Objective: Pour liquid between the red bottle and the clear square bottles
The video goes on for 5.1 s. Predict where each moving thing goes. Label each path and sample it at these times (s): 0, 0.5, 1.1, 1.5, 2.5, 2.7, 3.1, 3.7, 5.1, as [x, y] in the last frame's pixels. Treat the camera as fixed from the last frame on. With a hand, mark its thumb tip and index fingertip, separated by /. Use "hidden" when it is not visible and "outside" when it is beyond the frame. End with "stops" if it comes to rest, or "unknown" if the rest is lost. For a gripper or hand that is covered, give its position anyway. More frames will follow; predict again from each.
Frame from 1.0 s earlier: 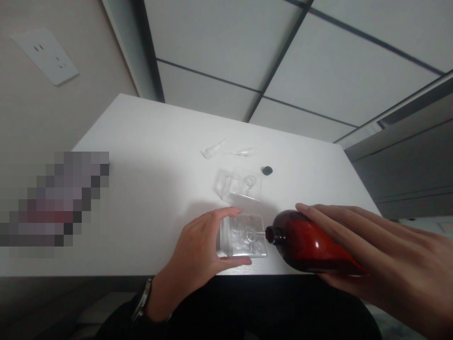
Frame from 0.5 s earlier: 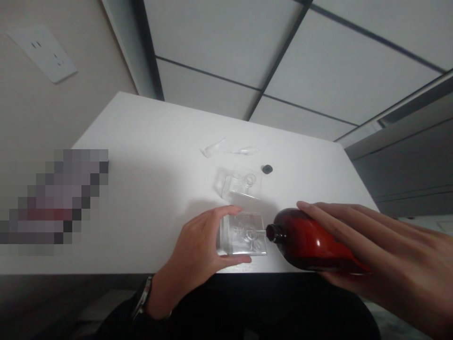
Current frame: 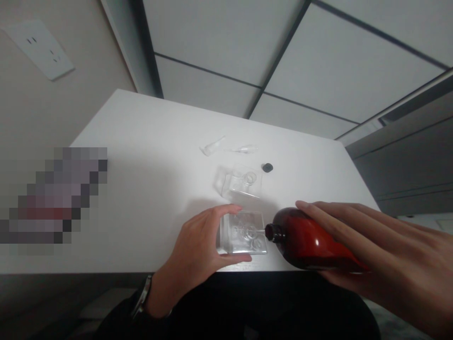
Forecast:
red bottle: [312, 239] [308, 239] [313, 235] [319, 226] [314, 226] [315, 225] [309, 234] [307, 231] [309, 228]
clear square bottle: [243, 233] [242, 233] [241, 236] [209, 224] [202, 189] [200, 181] stops
clear square bottle: [239, 183] [239, 183] [239, 183] [239, 183] [239, 183] [245, 196] [243, 221] [248, 224] [249, 224]
left hand: [246, 259]/[237, 211] [246, 259]/[237, 212] [240, 256]/[236, 212] [204, 233]/[203, 198] [234, 194]/[254, 146] [244, 210]/[263, 164] [245, 239]/[245, 195] [254, 248]/[253, 218] [253, 249]/[238, 226]
right hand: [328, 256]/[313, 202] [322, 254]/[302, 200] [291, 248]/[309, 199] [294, 238]/[329, 199] [297, 241]/[322, 201] [297, 240]/[323, 201] [291, 246]/[322, 210] [305, 237]/[319, 204] [320, 233]/[309, 203]

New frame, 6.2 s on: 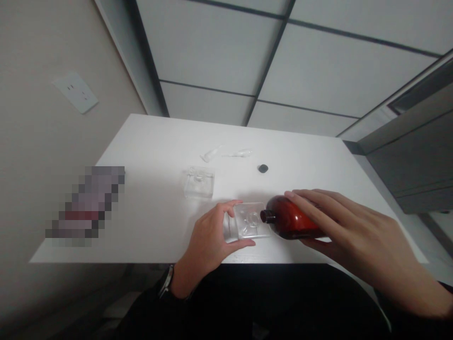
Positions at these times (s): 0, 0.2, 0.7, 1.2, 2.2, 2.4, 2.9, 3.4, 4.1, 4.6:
red bottle: [293, 217] [293, 217] [295, 218] [297, 217] [298, 216] [299, 217] [301, 215] [302, 215] [306, 214] [307, 214]
right hand: [307, 223]/[289, 195] [308, 222]/[287, 194] [311, 217]/[287, 195] [313, 216]/[290, 195] [317, 215]/[291, 194] [318, 216]/[292, 195] [318, 216]/[293, 195] [322, 216]/[294, 195] [323, 218]/[298, 194] [324, 216]/[299, 194]

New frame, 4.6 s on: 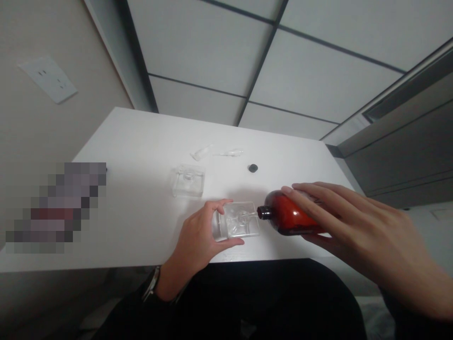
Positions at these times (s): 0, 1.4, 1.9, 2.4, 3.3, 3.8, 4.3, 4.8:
right hand: [309, 213]/[286, 192] [309, 215]/[287, 193] [311, 214]/[286, 192] [315, 214]/[287, 192] [314, 216]/[286, 192] [317, 213]/[286, 192] [318, 213]/[287, 190] [322, 214]/[287, 189]

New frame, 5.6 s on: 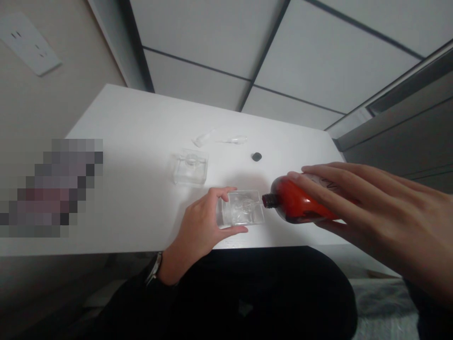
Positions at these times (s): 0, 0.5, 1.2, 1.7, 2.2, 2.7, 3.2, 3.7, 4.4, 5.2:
red bottle: [305, 199] [302, 199] [296, 198] [296, 198] [296, 198] [298, 198] [290, 200] [298, 210] [308, 223] [311, 219]
clear square bottle: [190, 168] [190, 168] [190, 168] [190, 168] [190, 168] [190, 168] [190, 168] [190, 168] [190, 168] [206, 201]
clear square bottle: [241, 208] [241, 208] [241, 208] [242, 209] [242, 208] [242, 208] [241, 209] [241, 206] [239, 185] [239, 185]
left hand: [242, 229]/[227, 201] [243, 229]/[229, 198] [245, 230]/[229, 201] [245, 230]/[229, 202] [246, 231]/[230, 200] [246, 232]/[230, 201] [247, 232]/[230, 199] [242, 223]/[235, 189] [212, 162]/[203, 122] [197, 219]/[196, 188]
right hand: [343, 201]/[295, 180] [333, 202]/[286, 177] [330, 203]/[282, 184] [334, 205]/[279, 183] [336, 201]/[275, 181] [335, 202]/[277, 181] [311, 213]/[271, 182] [289, 224]/[302, 183] [290, 241]/[321, 201] [296, 238]/[317, 196]

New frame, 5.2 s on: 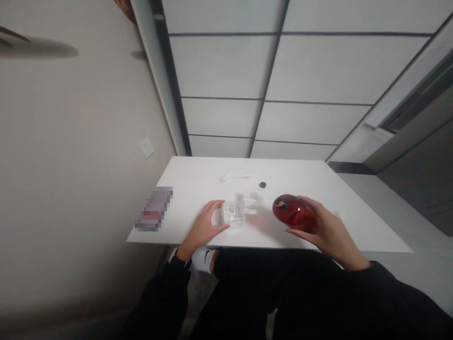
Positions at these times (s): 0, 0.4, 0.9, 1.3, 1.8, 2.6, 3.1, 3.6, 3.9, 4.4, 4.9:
red bottle: [294, 212] [292, 221] [294, 225] [298, 221] [298, 218] [301, 217] [304, 218] [305, 217] [305, 217] [300, 205] [281, 197]
clear square bottle: [231, 214] [248, 224] [253, 226] [253, 225] [254, 226] [254, 225] [253, 225] [254, 225] [252, 225] [250, 222] [236, 222]
left hand: [227, 223]/[225, 203] [243, 235]/[240, 210] [247, 238]/[243, 210] [248, 237]/[244, 209] [249, 237]/[244, 209] [249, 236]/[244, 210] [249, 237]/[244, 210] [250, 238]/[244, 210] [249, 236]/[244, 210] [251, 239]/[248, 201] [239, 228]/[241, 203]
right hand: [287, 225]/[294, 199] [284, 228]/[280, 198] [284, 222]/[269, 197] [283, 217]/[263, 195] [280, 210]/[255, 193] [280, 213]/[253, 197] [280, 212]/[252, 203] unknown

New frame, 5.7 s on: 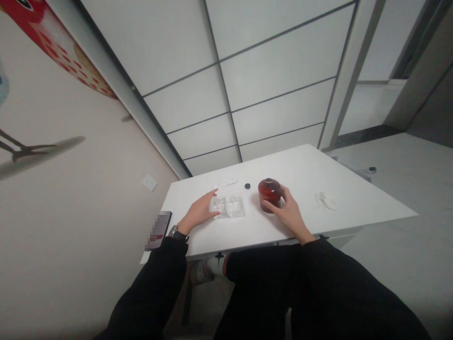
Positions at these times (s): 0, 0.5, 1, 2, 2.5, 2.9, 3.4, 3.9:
clear square bottle: [235, 206] [235, 206] [226, 201] stops
clear spray pump with tube: [214, 187] [214, 187] [214, 187] [215, 188] [200, 184] [189, 189] [192, 186] [201, 195]
left hand: [220, 207]/[220, 196] [229, 204]/[229, 195] [221, 200]/[220, 192] [215, 190]/[214, 186] [204, 184]/[203, 182] [188, 192]/[189, 187] [193, 185]/[194, 185] [199, 193]/[205, 191]

